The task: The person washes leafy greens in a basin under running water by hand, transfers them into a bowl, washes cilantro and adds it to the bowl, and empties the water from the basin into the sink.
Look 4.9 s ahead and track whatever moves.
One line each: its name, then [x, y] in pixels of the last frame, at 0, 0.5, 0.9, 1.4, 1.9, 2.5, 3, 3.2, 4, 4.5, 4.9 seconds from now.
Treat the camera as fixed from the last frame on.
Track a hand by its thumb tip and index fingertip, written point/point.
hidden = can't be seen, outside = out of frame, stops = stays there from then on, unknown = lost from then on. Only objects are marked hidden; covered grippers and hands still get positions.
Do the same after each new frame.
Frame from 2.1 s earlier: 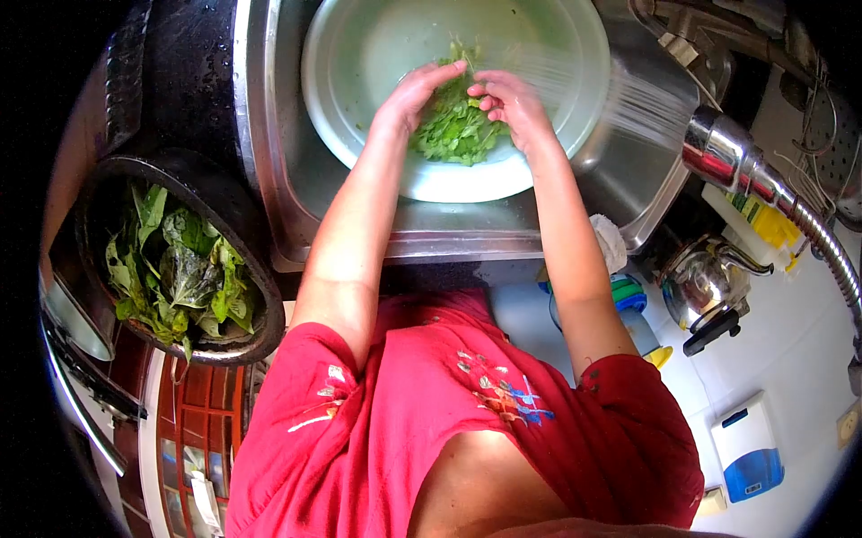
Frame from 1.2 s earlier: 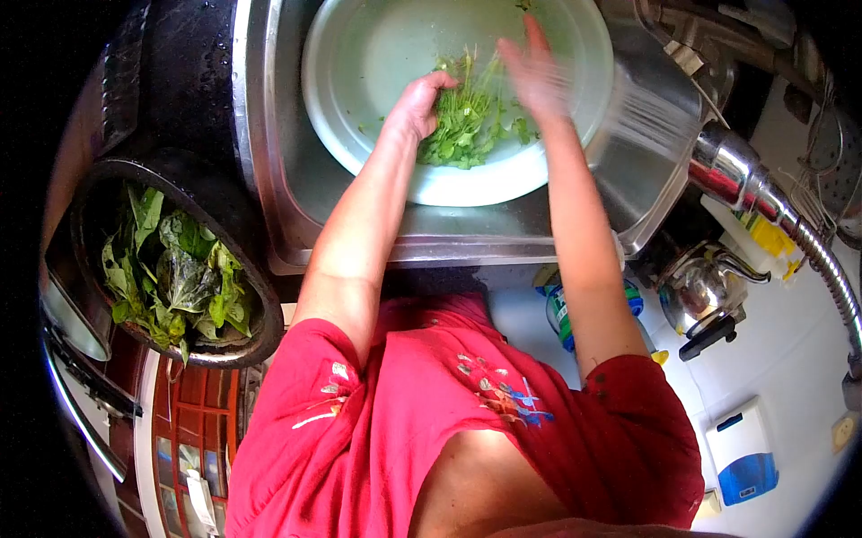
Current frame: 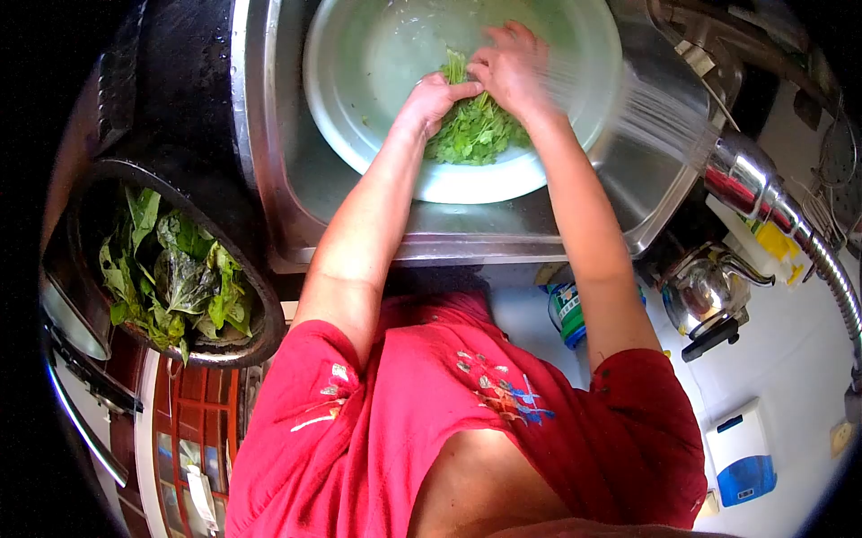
bunch of cilantro: [471, 118] [478, 119] [474, 116] [484, 112] [471, 112] [477, 112] [474, 109] [473, 105] [450, 70] stops
left hand: [479, 86]/[480, 82] [481, 93]/[488, 98] [479, 77]/[477, 82] [511, 96]/[505, 95] [476, 86]/[484, 92] [467, 56]/[480, 66] [426, 39]/[447, 55] [436, 39]/[459, 50] [417, 80]/[433, 96] [419, 74]/[444, 79] [444, 81]/[451, 82]
right hand: [476, 66]/[481, 54] [504, 14]/[507, 15] [539, 58]/[553, 41] [509, 29]/[516, 31] [546, 48]/[549, 45] [488, 55]/[489, 51] [443, 62]/[454, 44] [445, 61]/[446, 51] [457, 151]/[439, 131] [470, 96]/[465, 94] [464, 107]/[469, 93]

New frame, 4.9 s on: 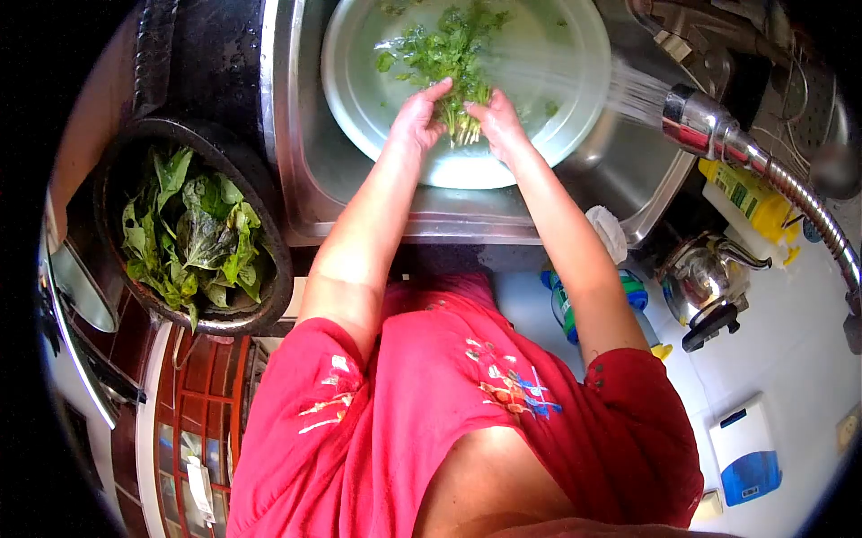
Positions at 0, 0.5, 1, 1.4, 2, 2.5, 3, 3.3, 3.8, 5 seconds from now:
bunch of cilantro: [455, 70] [456, 73] [458, 57] [461, 47] [455, 39] [476, 22] [493, 75] [497, 107] [492, 69] [456, 68]
left hand: [447, 77]/[454, 79] [473, 93]/[470, 99] [469, 76]/[471, 82] [464, 59]/[465, 64] [465, 48]/[469, 56] [431, 70]/[439, 71] [455, 73]/[493, 96] [437, 52]/[512, 56] [449, 31]/[491, 38] [428, 90]/[459, 104]
right hand: [466, 101]/[471, 89] [468, 104]/[471, 96] [467, 127]/[474, 127] [490, 101]/[509, 94] [447, 79]/[443, 79] [476, 51]/[484, 64] [522, 76]/[493, 90] [527, 141]/[506, 139] [506, 129]/[506, 112] [500, 96]/[497, 102]

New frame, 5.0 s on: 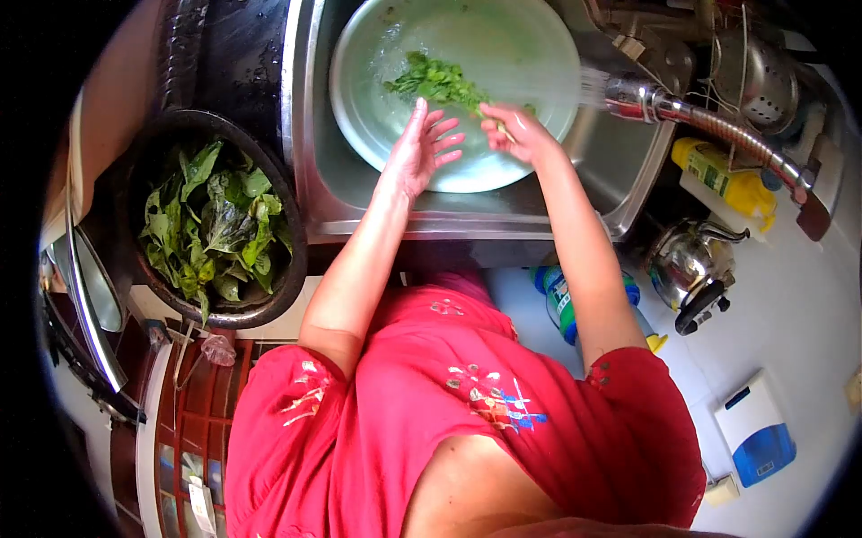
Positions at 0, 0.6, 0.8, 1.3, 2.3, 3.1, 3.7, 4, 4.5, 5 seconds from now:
bunch of cilantro: [444, 85] [468, 101] [507, 104] [489, 99] [499, 108] [502, 109] [502, 116] [490, 102] stops
left hand: [422, 102]/[449, 116] [471, 113]/[488, 61] [508, 122]/[530, 75] [505, 83]/[513, 80] [515, 101]/[517, 101] [512, 118]/[514, 110] [503, 95]/[511, 82] [493, 94]/[497, 79] [475, 65]/[492, 68] [476, 63]/[498, 65]
right hand: [484, 107]/[481, 113] [484, 118]/[489, 107] [528, 117]/[519, 117] [565, 55]/[528, 45] [518, 54]/[502, 56] [546, 28]/[503, 32] [520, 50]/[495, 54] [504, 68]/[514, 69] stops

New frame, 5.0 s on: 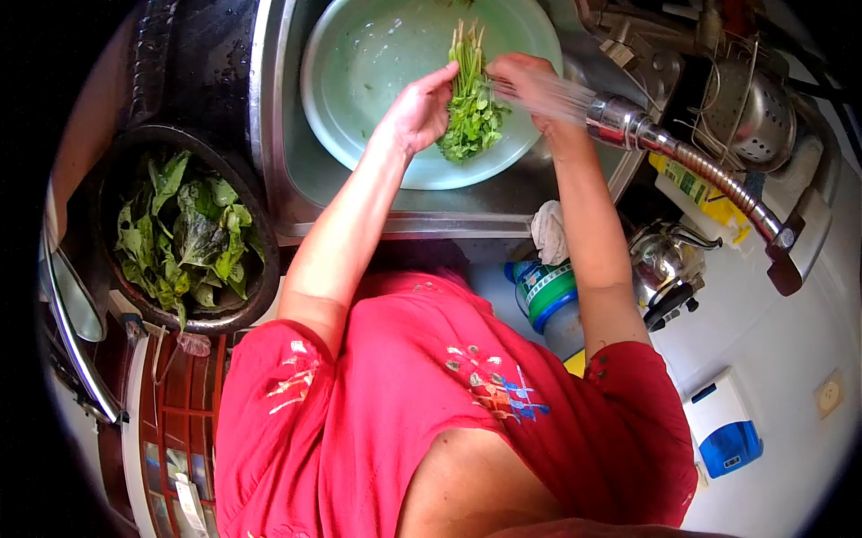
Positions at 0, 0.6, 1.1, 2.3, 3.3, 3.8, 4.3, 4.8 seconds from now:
bunch of cilantro: [470, 102] [468, 99] [456, 86] [462, 94] [450, 94] [449, 91] [440, 95] [434, 106]
left hand: [454, 63]/[477, 65] [469, 77]/[479, 73] [475, 74]/[480, 73] [457, 72]/[475, 79] [447, 76]/[472, 63] [444, 75]/[465, 62] [441, 77]/[458, 72] [444, 90]/[455, 88]
right hand: [487, 66]/[487, 72] [499, 69]/[495, 76] [499, 67]/[494, 72] [472, 77]/[474, 87] [456, 108]/[461, 108] [474, 100]/[476, 103] [504, 85]/[491, 80] [488, 79]/[488, 75]

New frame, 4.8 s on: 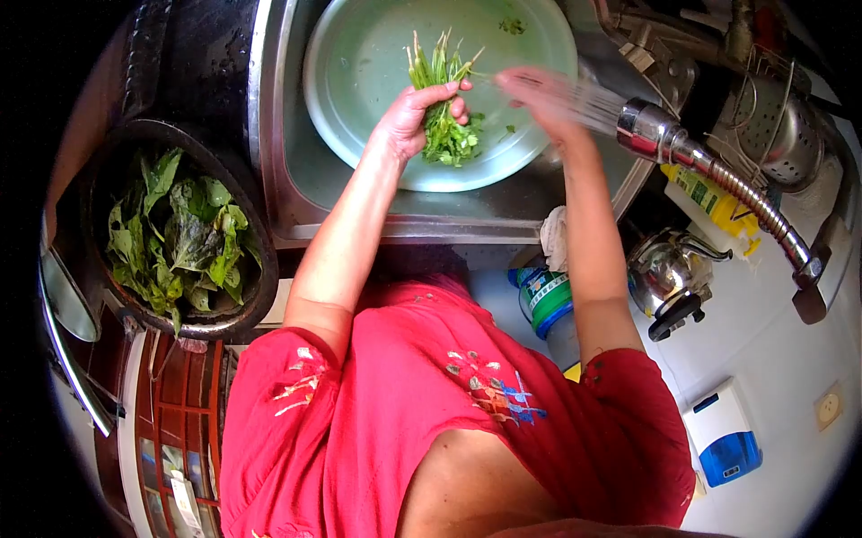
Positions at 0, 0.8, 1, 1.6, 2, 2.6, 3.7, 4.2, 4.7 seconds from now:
bunch of cilantro: [444, 105] [449, 117] [449, 116] [437, 121] [433, 128] [399, 104] [494, 114] [496, 93] [504, 69]
left hand: [456, 87]/[467, 86] [435, 75]/[468, 85] [431, 72]/[459, 75] [449, 91]/[457, 91] [447, 106]/[456, 112] [397, 74]/[410, 74] [427, 67]/[443, 60] [431, 75]/[505, 86] [490, 63]/[512, 59]
right hand: [502, 78]/[502, 74] [516, 67]/[510, 65] [462, 87]/[474, 89] [493, 91]/[486, 93] [546, 56]/[537, 56] [486, 84]/[495, 56] [584, 71]/[568, 62] [576, 83]/[525, 78] [580, 124]/[553, 98]

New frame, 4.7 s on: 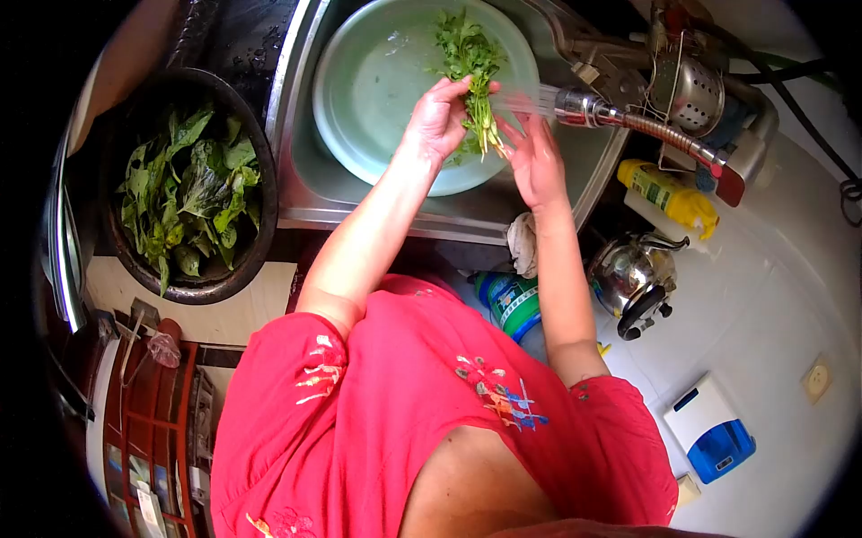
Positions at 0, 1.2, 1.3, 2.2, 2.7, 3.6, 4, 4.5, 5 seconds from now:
bunch of cilantro: [475, 81] [479, 77] [480, 77] [505, 131] [492, 119] [438, 113] [454, 124] [451, 110] [463, 125]
left hand: [465, 75]/[482, 74] [455, 71]/[469, 60] [453, 70]/[469, 61] [482, 78]/[489, 70] [467, 91]/[483, 69] [437, 134]/[436, 106] [450, 148]/[459, 129] [456, 128]/[455, 115] [475, 125]/[475, 125]
right hand: [533, 117]/[513, 102] [518, 110]/[499, 117] [520, 109]/[500, 117] [535, 151]/[533, 158] [532, 138]/[539, 123] [477, 65]/[471, 72] [483, 73]/[472, 79] [494, 59]/[459, 52] [485, 67]/[471, 64]

